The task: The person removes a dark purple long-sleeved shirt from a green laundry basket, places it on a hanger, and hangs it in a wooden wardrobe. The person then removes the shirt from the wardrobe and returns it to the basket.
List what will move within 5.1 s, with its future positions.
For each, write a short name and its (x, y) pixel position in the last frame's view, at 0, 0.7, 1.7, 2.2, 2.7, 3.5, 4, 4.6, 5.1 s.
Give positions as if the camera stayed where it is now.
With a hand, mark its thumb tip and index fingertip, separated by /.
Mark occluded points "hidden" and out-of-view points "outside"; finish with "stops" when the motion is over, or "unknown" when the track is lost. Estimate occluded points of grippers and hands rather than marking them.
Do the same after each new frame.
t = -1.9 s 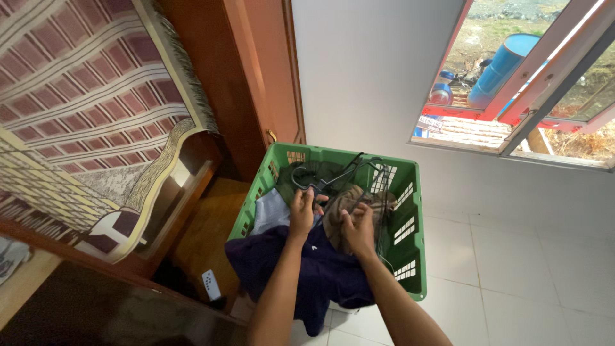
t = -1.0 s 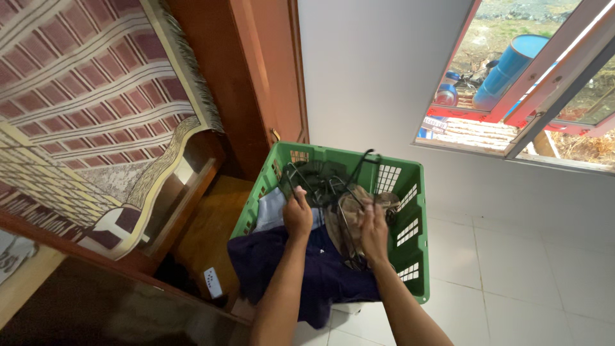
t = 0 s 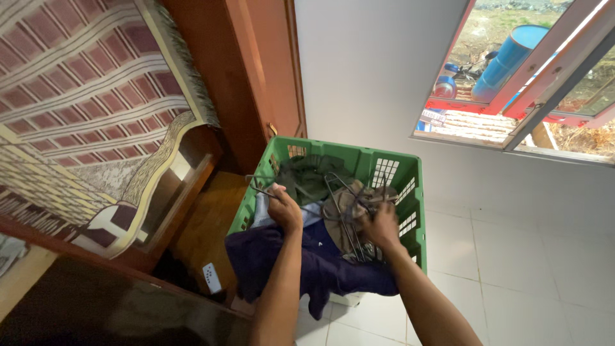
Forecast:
dark purple long-sleeved shirt: (311, 265) (311, 265) (311, 265) (311, 265) (311, 265) (309, 272) (317, 290) (305, 292) outside
black plastic hanger: (286, 198) (303, 202) (307, 203) (306, 185) (330, 190) (355, 177) (362, 176) (336, 182) (413, 163)
bunch of dark hangers: (359, 213) (405, 205) (394, 221) (381, 205) stops
left hand: (275, 185)/(283, 188) (297, 184)/(300, 186) (338, 196)/(337, 193) (318, 192)/(322, 190) (331, 206)/(332, 205) (304, 227)/(296, 225) (308, 220)/(303, 212) (293, 207)/(294, 204) (309, 232)/(291, 241)
right hand: (360, 212)/(378, 200) (393, 220)/(408, 218) (385, 235)/(391, 244) (367, 207)/(367, 203) (367, 210)/(359, 225) (359, 217)/(359, 208) (357, 220)/(359, 222) (332, 238)/(340, 233) (351, 235)/(359, 224)

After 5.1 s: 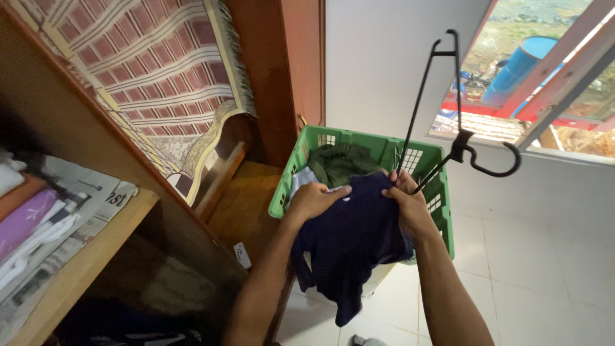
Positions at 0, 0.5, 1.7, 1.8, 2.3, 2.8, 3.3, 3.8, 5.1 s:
dark purple long-sleeved shirt: (350, 236) (360, 232) (372, 248) (370, 246) (365, 237) (358, 229) (360, 229) (353, 224) (367, 220)
black plastic hanger: (444, 125) (479, 140) (420, 166) (421, 163) (420, 165) (423, 164) (422, 164) (422, 164) (413, 197)
left hand: (344, 194)/(325, 205) (317, 176)/(315, 178) (336, 208)/(319, 198) (332, 221)/(313, 203) (315, 189)/(309, 180) (311, 158)/(310, 160) (311, 177)/(309, 169) (311, 160)/(312, 162) (343, 143)/(338, 142)
right hand: (385, 193)/(393, 182) (397, 201)/(408, 188) (406, 213)/(410, 214) (406, 212)/(411, 213) (406, 212)/(409, 218) (407, 209)/(408, 218) (405, 210)/(405, 219) (406, 209)/(408, 216) (461, 209)/(441, 233)

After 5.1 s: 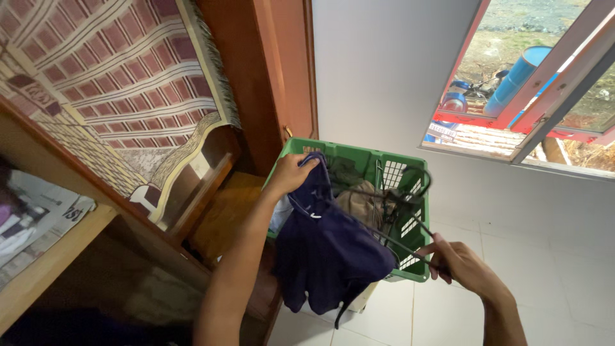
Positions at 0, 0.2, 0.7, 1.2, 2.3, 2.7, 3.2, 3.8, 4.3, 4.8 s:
dark purple long-sleeved shirt: (327, 246) (325, 247) (329, 247) (327, 252) (322, 242) (321, 251) (324, 246) (319, 259) (318, 252) (314, 260)
black plastic hanger: (390, 217) (379, 212) (380, 215) (371, 215) (373, 215) (369, 217) (353, 215) (353, 215) (357, 212) (365, 212)
left hand: (318, 160)/(314, 159) (320, 163)/(317, 161) (317, 163)/(315, 162) (322, 174)/(325, 161) (297, 165)/(293, 156) (311, 175)/(305, 171) (322, 173)/(320, 178) (320, 190)/(334, 181) (288, 206)/(293, 196) (285, 193)/(285, 192)
right hand: (436, 232)/(418, 256) (423, 229)/(416, 257) (424, 229)/(423, 257) (416, 226)/(413, 251) (415, 228)/(412, 254) (411, 230)/(410, 256) (391, 227)/(396, 257) (389, 225)/(387, 248) (398, 223)/(386, 251) (404, 227)/(389, 256)

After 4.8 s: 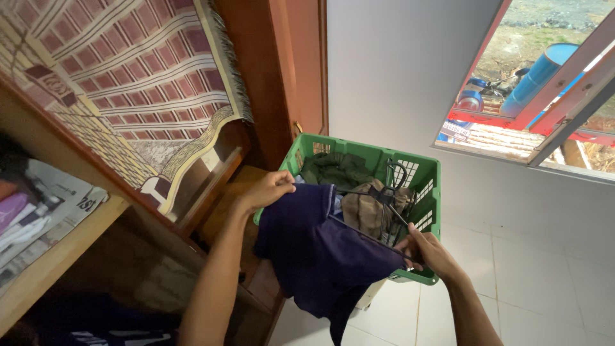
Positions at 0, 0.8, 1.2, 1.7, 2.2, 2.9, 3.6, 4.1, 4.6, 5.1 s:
dark purple long-sleeved shirt: (321, 256) (323, 252) (324, 252) (328, 258) (328, 255) (319, 244) (321, 249) (321, 236) (319, 244) (314, 249)
black plastic hanger: (373, 210) (370, 211) (368, 211) (369, 210) (368, 208) (364, 184) (336, 170) (330, 163) (344, 173) (347, 178)
left hand: (294, 189)/(293, 188) (309, 192)/(310, 186) (321, 196)/(321, 189) (331, 197)/(326, 193) (335, 198)/(331, 193) (332, 178)/(321, 177) (306, 167)/(297, 173) (298, 165)/(288, 180) (315, 172)/(301, 183) (317, 178)/(303, 189)
right hand: (412, 226)/(396, 255) (408, 228)/(394, 257) (408, 223)/(395, 251) (410, 220)/(396, 246) (414, 221)/(399, 243) (344, 236)/(344, 217) (359, 239)/(366, 238) (370, 249)/(378, 244) (357, 246)/(359, 219) (338, 250)/(341, 240)

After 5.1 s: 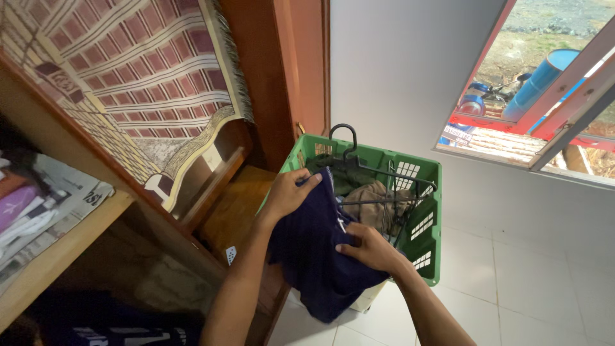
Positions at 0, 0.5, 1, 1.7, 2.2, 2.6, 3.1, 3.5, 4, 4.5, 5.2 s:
dark purple long-sleeved shirt: (315, 248) (322, 248) (336, 244) (340, 237) (337, 253) (336, 237) (333, 250) (336, 249) (336, 247) (338, 242) (333, 230)
black plastic hanger: (350, 177) (338, 171) (334, 190) (344, 184) (361, 191) (364, 187) (361, 192) (353, 199) (350, 193) (342, 178) (334, 162)
left hand: (319, 176)/(305, 187) (312, 177)/(301, 188) (300, 192)/(291, 190) (318, 190)/(308, 188) (310, 195)/(300, 192) (289, 190)/(289, 198) (295, 199)/(292, 193) (301, 201)/(298, 203) (283, 190)/(288, 196) (268, 178)/(276, 189) (257, 167)/(269, 176)
right hand: (339, 249)/(342, 239) (361, 240)/(370, 244) (393, 226)/(400, 218) (405, 206)/(410, 192) (405, 218)/(404, 226) (409, 220)/(407, 231) (408, 222)/(409, 236) (399, 225)/(406, 232) (398, 250)/(402, 246) (404, 279)/(410, 277) (405, 295)/(402, 300)

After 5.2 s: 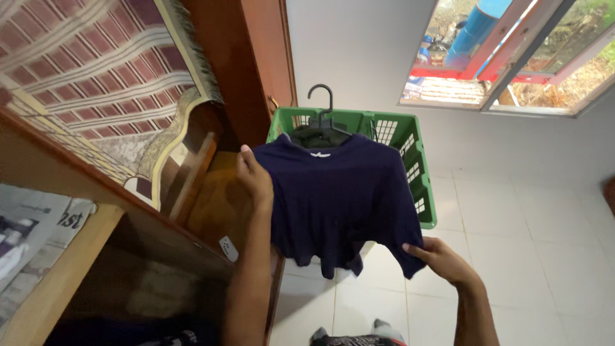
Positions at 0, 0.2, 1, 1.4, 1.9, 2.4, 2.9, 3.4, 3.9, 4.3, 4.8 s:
dark purple long-sleeved shirt: (332, 200) (332, 194) (321, 186) (316, 178) (324, 182) (336, 189) (342, 199) (344, 192) (343, 198) (339, 195) (338, 200)
black plastic hanger: (323, 133) (306, 122) (290, 106) (276, 96) (315, 103) (357, 116) (353, 119) (353, 114) (357, 119) (349, 120) (342, 124)
left hand: (245, 149)/(257, 159) (231, 142)/(242, 153) (207, 132)/(222, 146) (195, 131)/(213, 136) (225, 129)/(241, 142) (270, 128)/(270, 136) (328, 131)/(324, 121) (330, 125)/(325, 114) (297, 136)/(298, 127) (304, 136)/(299, 131) (302, 126)/(295, 132)
right hand: (408, 246)/(405, 251) (447, 217)/(447, 221) (492, 232)/(499, 233) (494, 226)/(508, 225) (414, 154)/(415, 137) (377, 133)/(389, 136) (374, 137)/(383, 137) (390, 135)/(395, 132) (393, 135)/(400, 136) (397, 143)/(400, 138) (389, 141)/(397, 143)

